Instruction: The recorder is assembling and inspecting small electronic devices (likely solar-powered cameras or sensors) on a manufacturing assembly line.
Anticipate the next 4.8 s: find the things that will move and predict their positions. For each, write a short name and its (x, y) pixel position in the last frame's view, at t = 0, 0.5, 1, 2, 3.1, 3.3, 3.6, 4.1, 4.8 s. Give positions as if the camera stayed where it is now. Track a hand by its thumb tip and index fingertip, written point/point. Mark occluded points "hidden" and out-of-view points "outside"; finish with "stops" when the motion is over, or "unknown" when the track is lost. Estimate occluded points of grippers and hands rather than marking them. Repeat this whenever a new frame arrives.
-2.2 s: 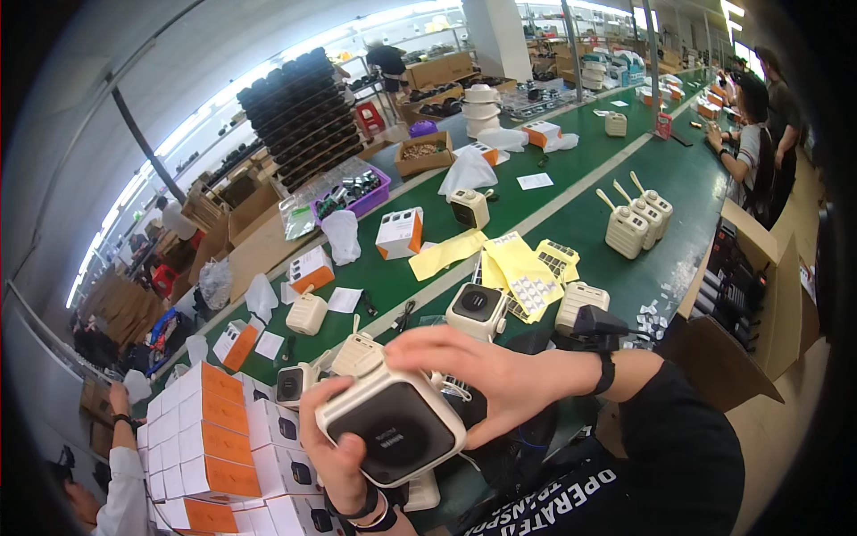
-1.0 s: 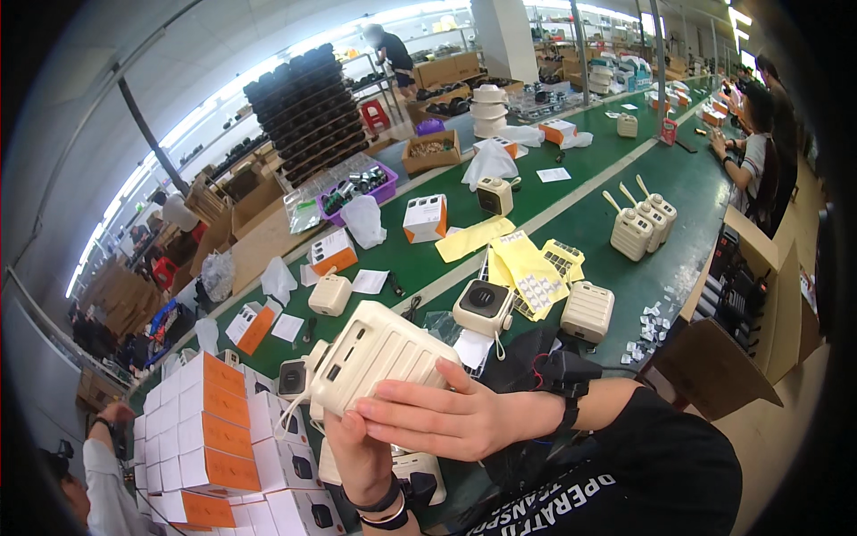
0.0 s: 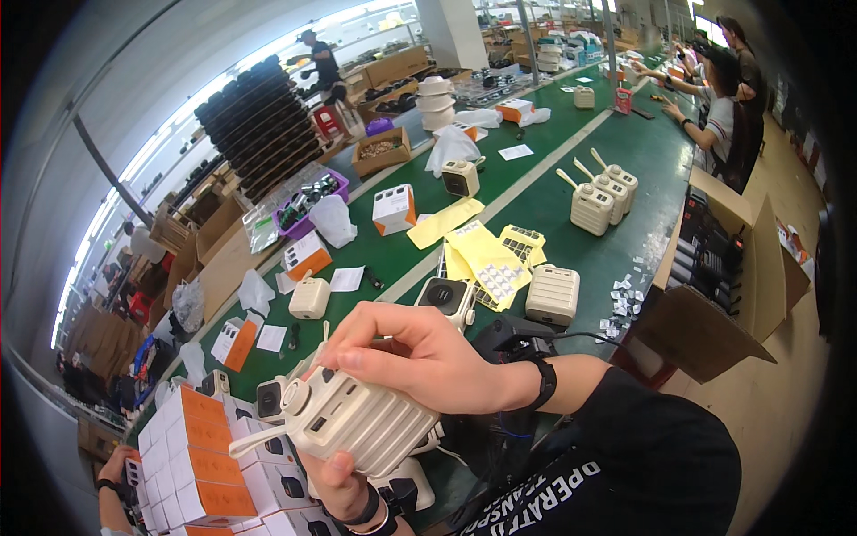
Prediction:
cream portable speaker: (359, 418) hidden hidden (476, 169) stops
cream portable speaker: (309, 297) (309, 297) (309, 297) (340, 277) (337, 398) (396, 358) (555, 208) (584, 215) (581, 222)
left hand: (340, 453)/(309, 402) (499, 317)/(464, 269) (383, 365)/(350, 333) outside (328, 434)/(296, 399) (380, 422)/(327, 367) (365, 443)/(304, 373) (371, 445)/(298, 376) unknown
right hand: (354, 360)/(338, 366) (367, 379)/(317, 343) (378, 390)/(356, 345) (341, 300)/(349, 258) (391, 438)/(343, 328) (426, 398)/(394, 337) (543, 228)/(558, 203) (573, 231)/(593, 198) (291, 334)/(297, 311)

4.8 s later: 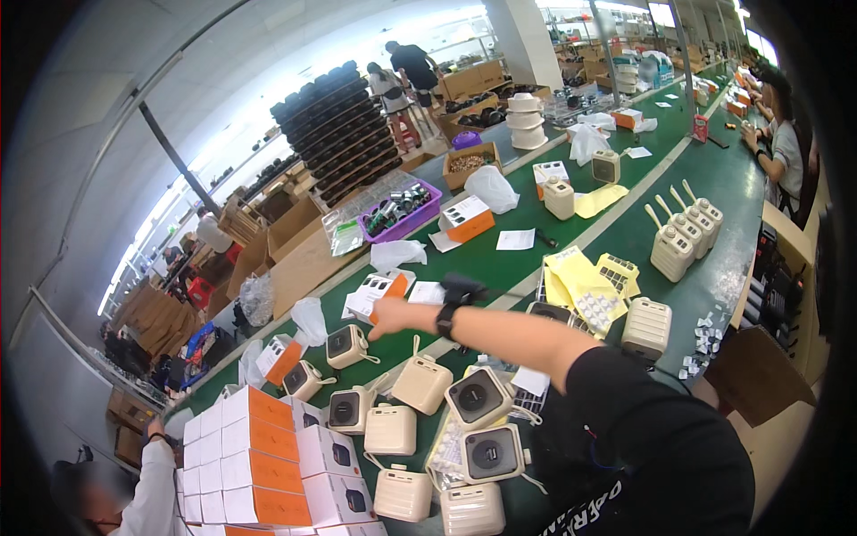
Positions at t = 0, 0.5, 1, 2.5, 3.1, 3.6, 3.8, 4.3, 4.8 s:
cream portable speaker: (347, 346) (358, 343) (396, 341) (499, 427) (503, 392) (489, 412) (485, 417) (545, 423) (666, 263)
right hand: (373, 343)/(379, 319) (376, 359)/(359, 327) (428, 381)/(387, 314) (553, 404)/(507, 380) (530, 439)/(527, 356) (533, 471)/(521, 467) (538, 474)/(525, 472) (576, 422)/(551, 364) (670, 279)/(688, 245)

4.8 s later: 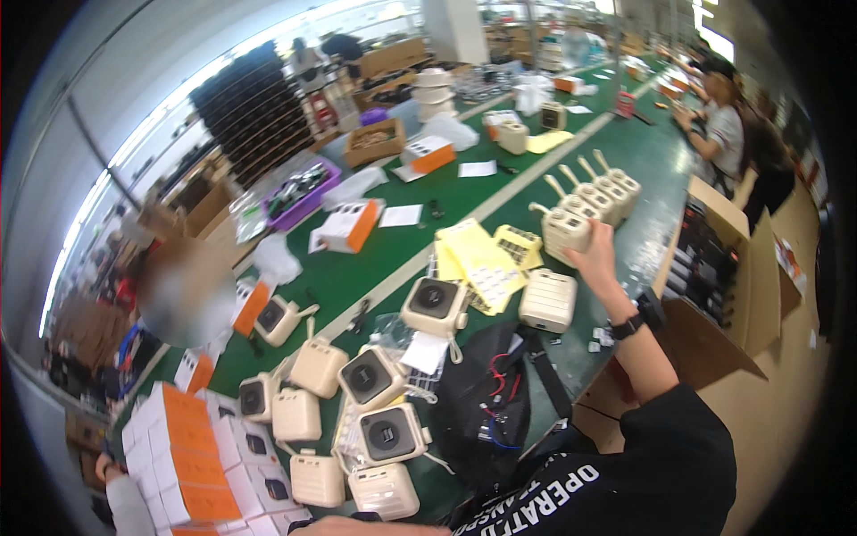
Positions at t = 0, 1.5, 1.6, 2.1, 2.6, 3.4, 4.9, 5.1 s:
cream portable speaker: (276, 319) (312, 403) (327, 430) (317, 419) (330, 372) (354, 418) (559, 241) (559, 241)
left hand: outside (343, 454)/(251, 384) (350, 466)/(282, 413) (247, 421)/(270, 409) (291, 420)/(272, 385) (336, 451)/(310, 401) (341, 459)/(293, 374) (333, 452)/(281, 376)
right hand: (572, 252)/(592, 217) (367, 412)/(311, 415) (388, 446)/(334, 452) (372, 441)/(318, 354) (366, 403)/(333, 361) (388, 418)/(356, 317) (549, 330)/(564, 275) (543, 335)/(561, 272)

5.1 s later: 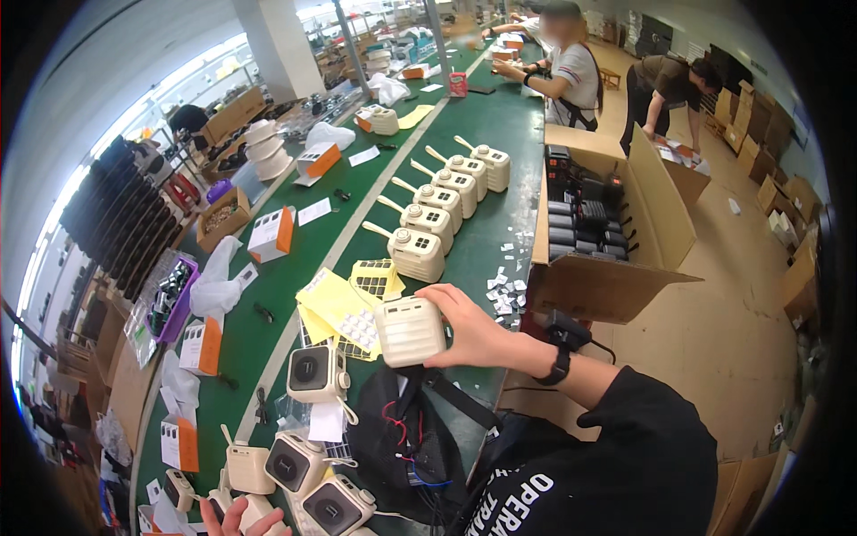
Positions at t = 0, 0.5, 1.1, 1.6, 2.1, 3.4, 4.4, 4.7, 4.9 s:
cream portable speaker: (410, 331) (269, 516) (251, 279) stops
cream portable speaker: (316, 373) (316, 373) (316, 373) (294, 456) (276, 500) (281, 466) (282, 281) stops
cream portable speaker: (179, 490) (179, 490) (179, 490) (179, 490) (179, 490) (179, 490) (202, 413) (212, 406) (199, 409)
left hand: outside/(201, 504) outside/(256, 494) outside/(179, 529) (289, 518)/(213, 481) outside/(205, 516) (249, 526)/(228, 490) outside outside outside
right hand: (431, 361)/(422, 293) (325, 521)/(260, 470) (273, 353)/(273, 306) (318, 443)/(258, 456) outside/(228, 472) (272, 510)/(230, 440) (204, 422)/(214, 387) (214, 415)/(216, 375) (212, 419)/(195, 374)

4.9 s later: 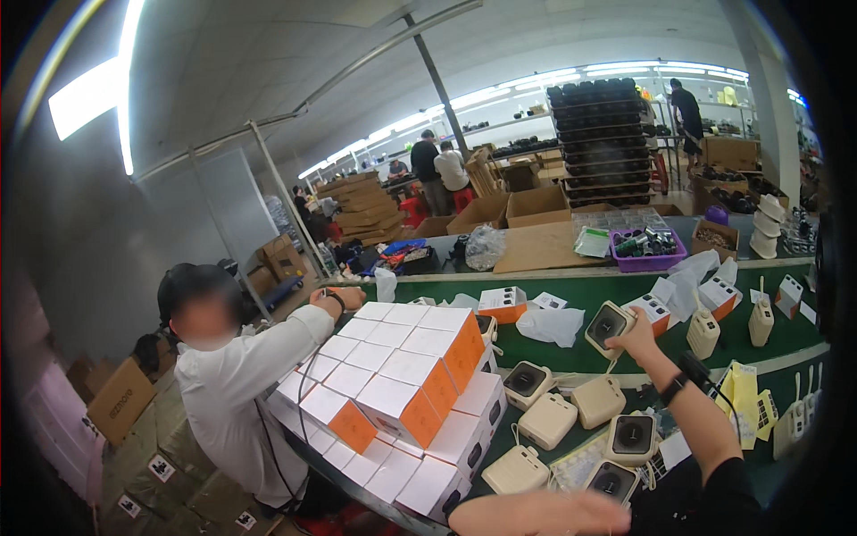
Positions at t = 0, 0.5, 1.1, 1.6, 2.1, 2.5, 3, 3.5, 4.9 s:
cream portable speaker: (609, 328) (668, 457) (629, 426) (622, 422) (637, 441) (743, 413) (775, 427) stops
cream portable speaker: hidden (503, 331) (503, 331) (503, 331) (503, 331) (503, 331) (503, 331) (531, 330) (638, 451)
left hand: outside/(627, 523) (651, 480)/(666, 432) (614, 402)/(612, 388) (563, 397)/(595, 372) (583, 392)/(631, 380) (625, 402)/(619, 371) (503, 399)/(517, 352) (421, 423)/(438, 369) (639, 462)/(625, 410)
right hand: (607, 343)/(629, 309) (671, 502)/(690, 413) (671, 432)/(649, 399) (618, 504)/(643, 450) (658, 469)/(687, 396) (734, 435)/(762, 406) (702, 368)/(729, 331) (513, 337)/(552, 325) (674, 471)/(664, 416)

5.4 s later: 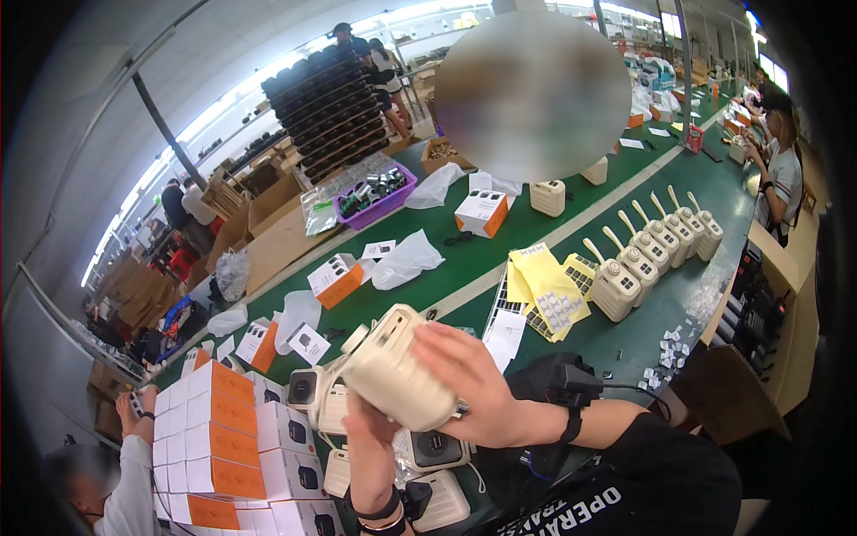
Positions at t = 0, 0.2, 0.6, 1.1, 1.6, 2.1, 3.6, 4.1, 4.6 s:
cream portable speaker: (399, 368) (389, 384) (428, 378) (692, 327) (710, 352) (701, 362) (730, 252) stops
left hand: (343, 408)/(363, 360) (345, 421)/(366, 369) (357, 421)/(365, 372) (478, 387)/(465, 337) (698, 383)/(711, 334) (695, 381)/(706, 335) (335, 319)/(331, 270) (418, 243)/(421, 205) (402, 265)/(401, 234)
right hand: (427, 413)/(419, 347) (425, 424)/(396, 394) (446, 422)/(439, 352) (695, 330)/(705, 312) (698, 354)/(710, 331) (697, 356)/(699, 341) (681, 293)/(716, 289) (693, 303)/(713, 310) (699, 305)/(718, 308)

